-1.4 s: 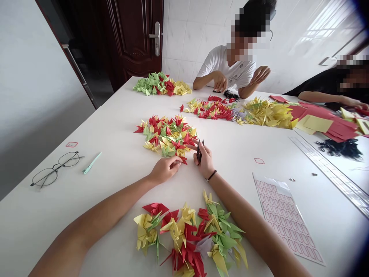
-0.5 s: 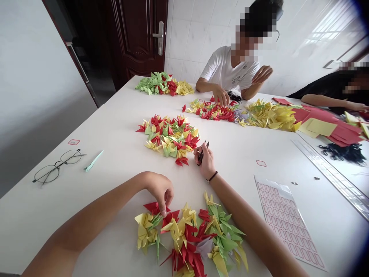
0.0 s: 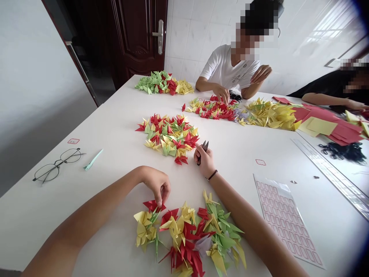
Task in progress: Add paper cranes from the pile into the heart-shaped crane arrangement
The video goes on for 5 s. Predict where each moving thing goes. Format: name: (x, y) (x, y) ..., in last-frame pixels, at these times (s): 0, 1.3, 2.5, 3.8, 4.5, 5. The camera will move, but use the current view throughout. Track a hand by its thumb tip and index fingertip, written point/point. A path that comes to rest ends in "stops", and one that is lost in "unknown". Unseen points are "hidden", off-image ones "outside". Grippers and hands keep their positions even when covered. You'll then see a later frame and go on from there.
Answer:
red paper crane: (153, 205) (177, 161) (178, 158) stops
small black snips: (202, 152) (194, 154) (191, 161) stops
left hand: (161, 207)/(164, 207) (177, 160)/(176, 159) (180, 158)/(180, 160) (181, 165)/(181, 160) (183, 164)/(181, 162) (184, 164)/(181, 164)
right hand: (196, 144)/(201, 154) (185, 154)/(189, 162) (181, 161)/(182, 162) (180, 161)/(187, 163) stops

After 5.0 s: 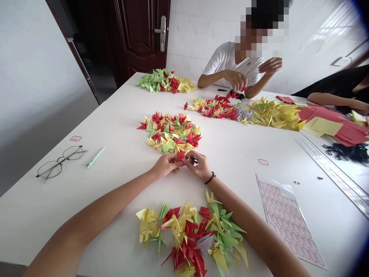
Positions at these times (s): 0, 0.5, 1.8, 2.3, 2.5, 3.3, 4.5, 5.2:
red paper crane: (180, 156) (181, 156) (178, 154) (180, 151) stops
small black snips: (193, 160) (193, 160) (190, 158) (193, 155) (195, 153) (197, 156) (198, 156) (199, 154)
left hand: (186, 163)/(183, 163) (187, 166)/(183, 162) (179, 156)/(176, 152) (182, 151)/(181, 148) (185, 150)/(185, 147) (185, 148)/(184, 147) (186, 150)/(185, 150) (184, 151)/(180, 148)
right hand: (184, 160)/(190, 163) (184, 160)/(190, 163) (182, 158)/(185, 159) (186, 153)/(187, 153) (190, 150)/(189, 154) (190, 154)/(188, 153) (190, 155)/(190, 157) (192, 152)/(192, 153)

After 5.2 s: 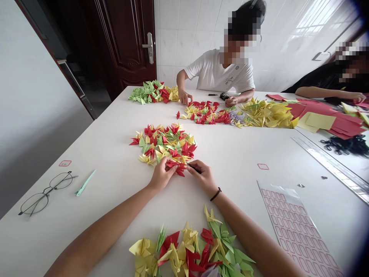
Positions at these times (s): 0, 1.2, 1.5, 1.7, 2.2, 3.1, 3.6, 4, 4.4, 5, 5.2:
left hand: (178, 166)/(174, 163) (175, 170)/(180, 168) (175, 171)/(179, 167) (176, 171)/(179, 168) (177, 171)/(180, 168) (178, 172)/(181, 169) (177, 172)/(180, 169) (177, 171)/(180, 168) (178, 171)/(180, 169) (182, 171)/(180, 171) (181, 168)/(178, 172)
right hand: (187, 167)/(187, 167) (183, 174)/(181, 173) (183, 173)/(182, 172) (183, 173)/(182, 170) (183, 172)/(183, 172) (183, 172)/(185, 174) (183, 173)/(184, 174) (183, 174)/(184, 175) (184, 172)/(185, 175) (184, 172)/(184, 171) (185, 170)/(185, 170)

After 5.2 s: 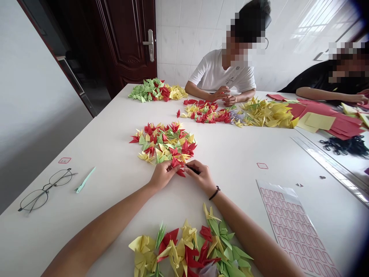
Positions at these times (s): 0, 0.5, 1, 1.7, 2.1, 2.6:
left hand: (181, 166)/(178, 170) (181, 166)/(173, 180) (189, 183)/(179, 188) (192, 190)/(194, 177) (202, 210)/(205, 198) (204, 218)/(210, 211)
right hand: (185, 168)/(185, 168) (185, 167)/(185, 166) (187, 165)/(187, 165) (192, 160)/(191, 162) stops

